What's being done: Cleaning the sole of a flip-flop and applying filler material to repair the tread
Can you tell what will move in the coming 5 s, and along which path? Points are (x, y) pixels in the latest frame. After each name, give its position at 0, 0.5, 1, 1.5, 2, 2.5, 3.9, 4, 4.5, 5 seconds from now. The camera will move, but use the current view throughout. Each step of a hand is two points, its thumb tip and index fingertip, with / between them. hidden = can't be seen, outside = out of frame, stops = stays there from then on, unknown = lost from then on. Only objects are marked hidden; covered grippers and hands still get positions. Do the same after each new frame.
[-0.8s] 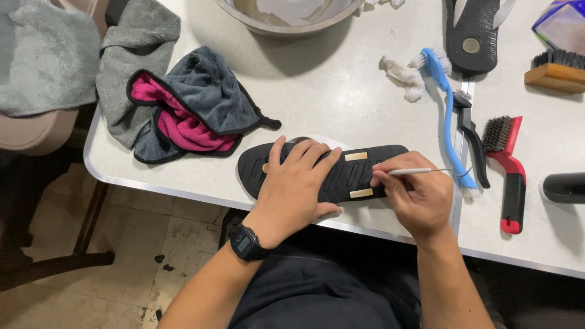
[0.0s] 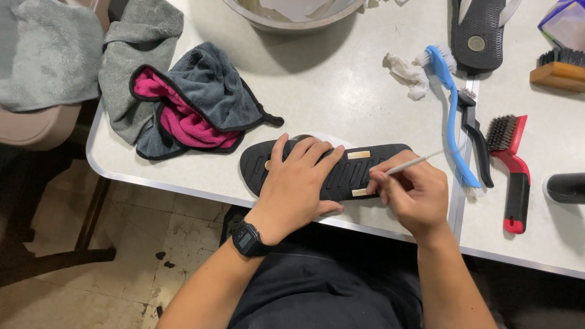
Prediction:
black flip-flop with tan strips on its sole: (327, 172) (327, 172) (329, 171) (327, 171) (327, 170) (328, 170) (332, 159) (334, 149) (349, 118) (344, 116)
double-ended metal pick tool: (405, 165) (415, 148) (419, 181) (412, 151) (407, 145) (407, 137) (455, 139) (461, 126) (457, 73) (439, 78)
left hand: (339, 209)/(341, 149) (339, 209)/(342, 149) (339, 208)/(341, 149) (339, 209)/(341, 149) (340, 210)/(342, 150) (340, 210)/(342, 150) (348, 194)/(344, 138) (352, 182)/(347, 127) (366, 157)/(353, 109) (366, 154)/(353, 109)
right hand: (374, 167)/(370, 176) (386, 158)/(381, 165) (383, 174)/(383, 175) (377, 160)/(381, 167) (377, 156)/(381, 167) (378, 153)/(382, 165) (419, 141)/(413, 138) (422, 128)/(419, 120) (425, 78)/(420, 81) (411, 81)/(406, 89)

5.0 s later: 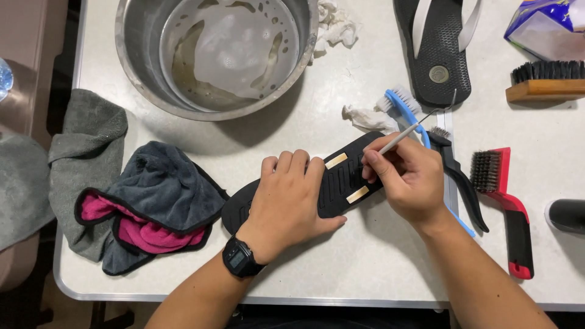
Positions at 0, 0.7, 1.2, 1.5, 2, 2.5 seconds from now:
double-ended metal pick tool: (398, 140) (393, 151) (417, 142) (410, 146) (405, 137) (435, 126)
right hand: (369, 147)/(365, 154) (367, 156)/(365, 165) (381, 142)/(377, 147) (378, 145)/(374, 152) (376, 147)/(371, 157) (397, 136)/(389, 147)

